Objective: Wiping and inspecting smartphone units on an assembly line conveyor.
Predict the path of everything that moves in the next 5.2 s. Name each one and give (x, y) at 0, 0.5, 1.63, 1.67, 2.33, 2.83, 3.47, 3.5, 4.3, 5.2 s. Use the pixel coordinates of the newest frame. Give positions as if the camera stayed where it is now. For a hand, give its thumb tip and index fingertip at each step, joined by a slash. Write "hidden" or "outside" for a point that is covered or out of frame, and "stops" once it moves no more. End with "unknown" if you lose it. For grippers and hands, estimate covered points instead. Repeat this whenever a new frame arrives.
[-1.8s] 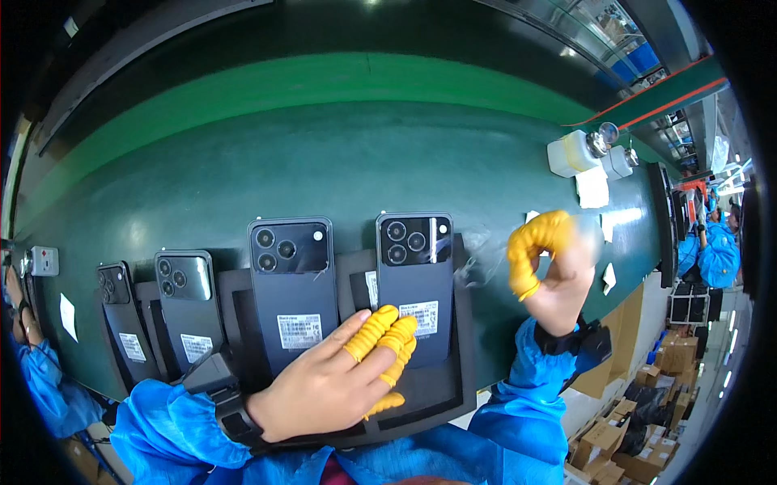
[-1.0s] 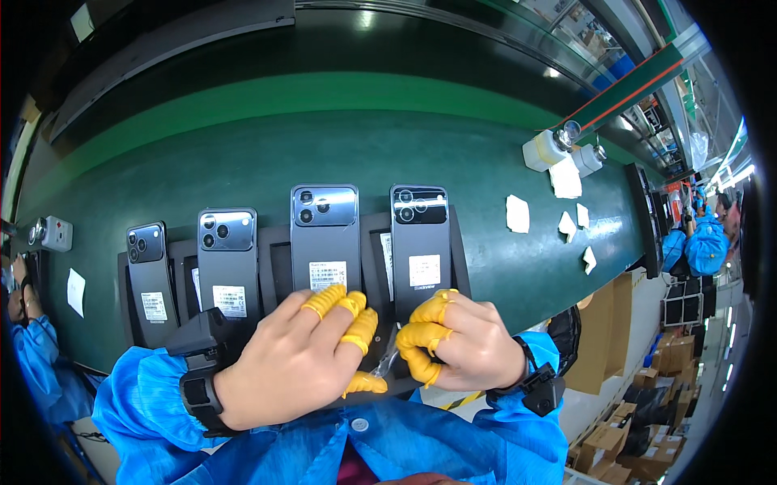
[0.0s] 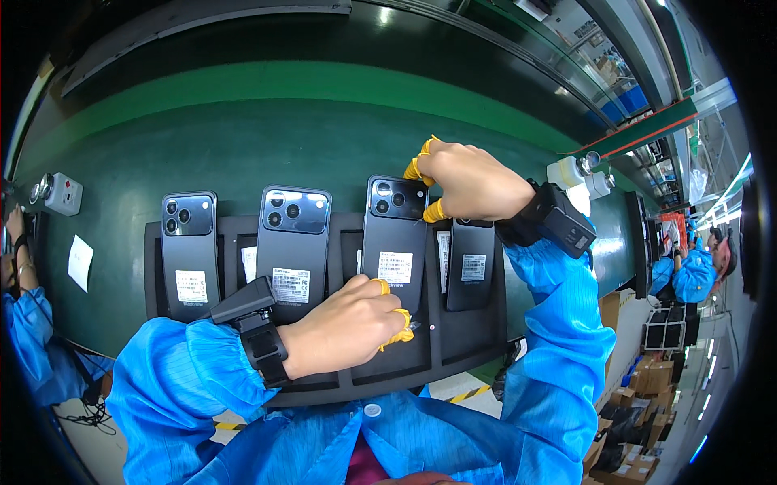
clear protective film: (414, 325) (412, 320) (412, 321) (412, 321) (426, 330) (425, 335) (424, 332) (427, 337) (385, 292) (205, 327)
clear protective film: (397, 199) (397, 199) (399, 195) (399, 196) (412, 199) (396, 165) (474, 224) (492, 245) (420, 341) hidden
left hand: (381, 335)/(389, 330) (380, 329)/(388, 323) (381, 328)/(389, 322) (381, 329)/(390, 323) (394, 338)/(404, 331) (392, 343)/(401, 337) (395, 344)/(404, 338) (397, 348)/(404, 342) (383, 362)/(358, 307) (205, 340)/(200, 333)
right hand: (434, 208)/(424, 176) (432, 209)/(436, 165) (434, 211)/(431, 199) (433, 212)/(430, 200) (436, 188)/(435, 175) (412, 148)/(415, 136) (519, 235)/(522, 221) (524, 261)/(528, 248) (450, 332)/(451, 323) (413, 341)/(422, 330)

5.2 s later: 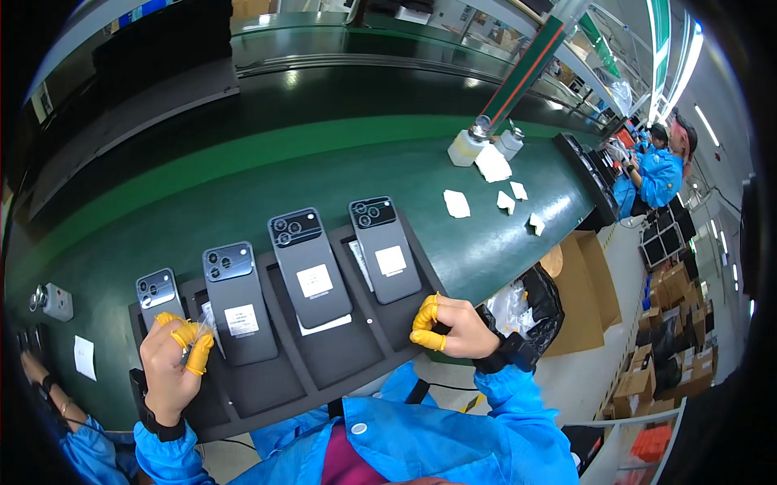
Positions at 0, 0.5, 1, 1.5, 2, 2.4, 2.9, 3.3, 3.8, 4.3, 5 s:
clear protective film: (204, 327) (244, 303) (386, 302) (400, 307) (405, 306) (406, 306) (407, 307) (408, 308) (409, 310) (408, 310) (417, 305)
clear protective film: (228, 262) (228, 262) (228, 262) (228, 262) (380, 201) (379, 201) (380, 202) (380, 201) (382, 198) (373, 174) (447, 312)
left hand: (204, 341)/(199, 334) (237, 320)/(231, 310) (361, 318)/(359, 308) (364, 322)/(373, 311) (372, 321)/(379, 311) (367, 324)/(381, 311) (369, 323)/(381, 311) (368, 322)/(382, 310) (369, 325)/(382, 313) (367, 328)/(381, 315) (398, 333)/(388, 313)
right hand: (412, 340)/(421, 329) (436, 292)/(458, 282) (428, 217)/(423, 181) (411, 210)/(408, 180) (419, 213)/(420, 201) (418, 215)/(414, 202) (426, 208)/(421, 201) (419, 212)/(416, 202) (410, 191)/(406, 181) (386, 149)/(382, 140) (454, 272)/(460, 264)

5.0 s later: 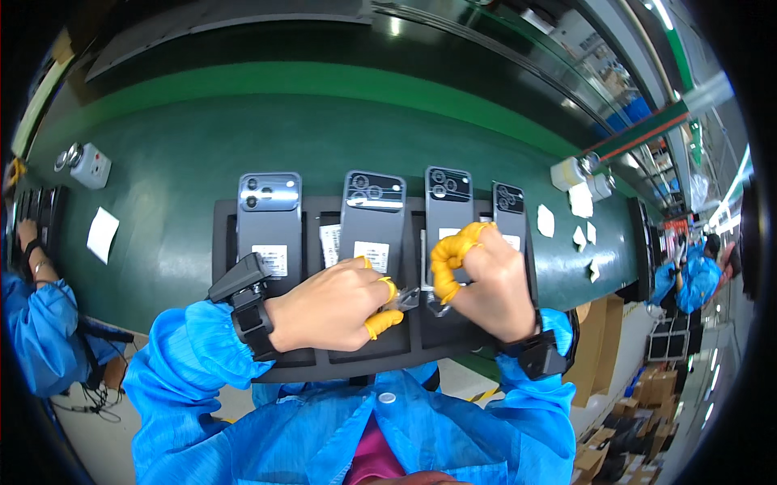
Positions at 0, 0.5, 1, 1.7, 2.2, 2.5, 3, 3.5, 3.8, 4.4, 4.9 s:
clear protective film: (407, 298) (366, 283) (371, 295) (390, 288) (374, 283) (365, 281) (350, 276) (364, 292) (367, 291) (394, 306) (385, 326)
clear protective film: (437, 304) (425, 332) (440, 338) (417, 297) hidden hidden hidden hidden hidden hidden hidden
left hand: (388, 326)/(378, 306) (372, 303)/(359, 289) (360, 295)/(360, 291) (388, 316)/(388, 286) (354, 280)/(347, 275) (355, 276)/(344, 279) (348, 276)/(341, 273) (358, 292)/(351, 293) (358, 292)/(352, 292) (387, 306)/(382, 304) (373, 333)/(373, 326)
right hand: (443, 264)/(449, 255) (396, 287)/(409, 272) (409, 296)/(417, 284) (402, 267)/(401, 251) (380, 263)/(390, 249) (379, 263)/(388, 253) (385, 286)/(393, 275) (427, 299)/(436, 282) (441, 298)/(443, 285) (458, 294)/(460, 289) (462, 298)/(465, 290)

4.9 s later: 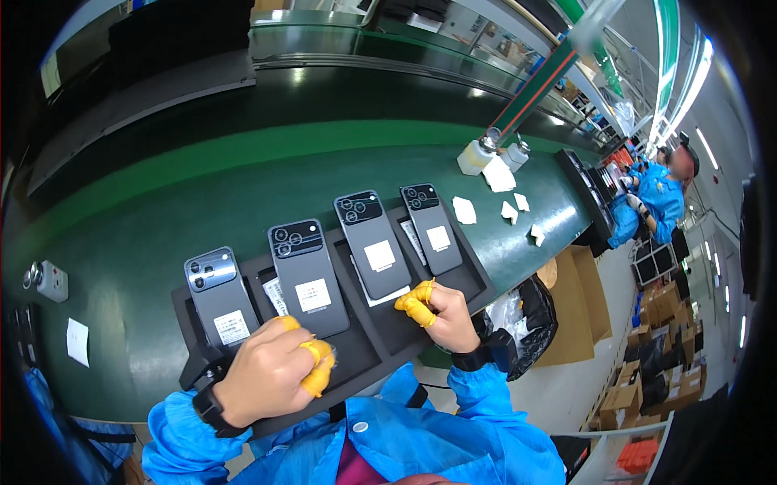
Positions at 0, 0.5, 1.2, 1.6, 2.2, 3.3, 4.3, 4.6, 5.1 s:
clear protective film: (330, 354) (257, 382) (250, 381) stops
left hand: (322, 363)/(319, 357) (254, 387)/(249, 387) (245, 382)/(238, 387) (241, 382)/(244, 383) (242, 382)/(244, 385) (247, 384)/(240, 389) (248, 384)/(241, 389) (242, 380)/(245, 383) (238, 379)/(240, 380)
right hand: (405, 308)/(406, 301) (400, 304)/(400, 301) (387, 308)/(395, 305) (385, 308)/(395, 307) (386, 308)/(395, 306) (387, 311)/(394, 304) (388, 310)/(395, 304) (385, 305)/(399, 308) (383, 305)/(396, 309)

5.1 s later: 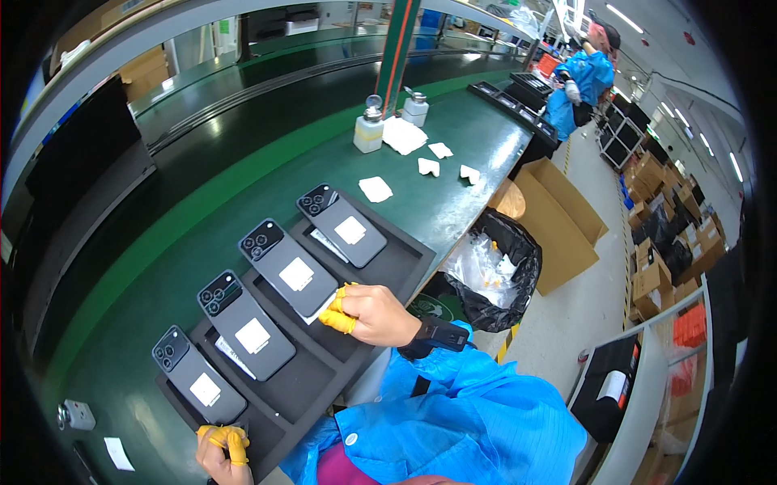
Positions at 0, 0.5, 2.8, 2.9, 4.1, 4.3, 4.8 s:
clear protective film: (244, 430) (253, 427) (272, 406) (272, 407) (306, 415) (312, 416) (364, 346)
clear protective film: (170, 348) (170, 348) (216, 285) (226, 296) hidden hidden hidden
left hand: (233, 433)/(236, 433) (249, 429)/(249, 431) (277, 426)/(268, 422) (278, 428)/(269, 423) (309, 426)/(300, 410) (321, 433)/(301, 417) (262, 432)/(247, 408)
right hand: (323, 320)/(342, 316) (337, 308)/(337, 299) (266, 261)/(250, 257) (273, 267)/(257, 262) (328, 420)/(275, 431) (315, 422)/(298, 421) (375, 348)/(370, 334)

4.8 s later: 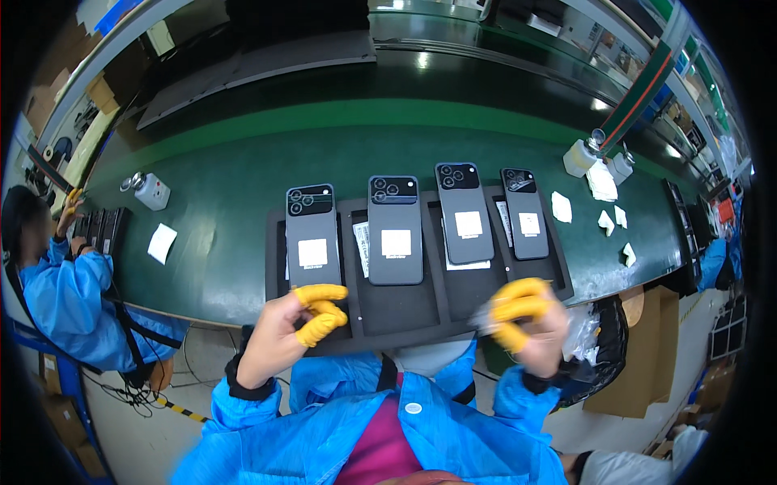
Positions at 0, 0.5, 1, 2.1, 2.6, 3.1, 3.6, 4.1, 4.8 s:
left hand: (334, 321)/(338, 293) (304, 309)/(301, 292) (303, 308)/(307, 290) (303, 306)/(310, 292) (303, 307)/(312, 295) (302, 311)/(301, 294) (301, 321)/(301, 309) stops
right hand: (488, 327)/(498, 313) (600, 334)/(603, 337) (570, 326)/(575, 330) (579, 339)/(586, 341) (573, 339)/(580, 342) (585, 328)/(591, 332) (598, 299)/(611, 282) (580, 251)/(581, 243) (576, 250)/(577, 241)

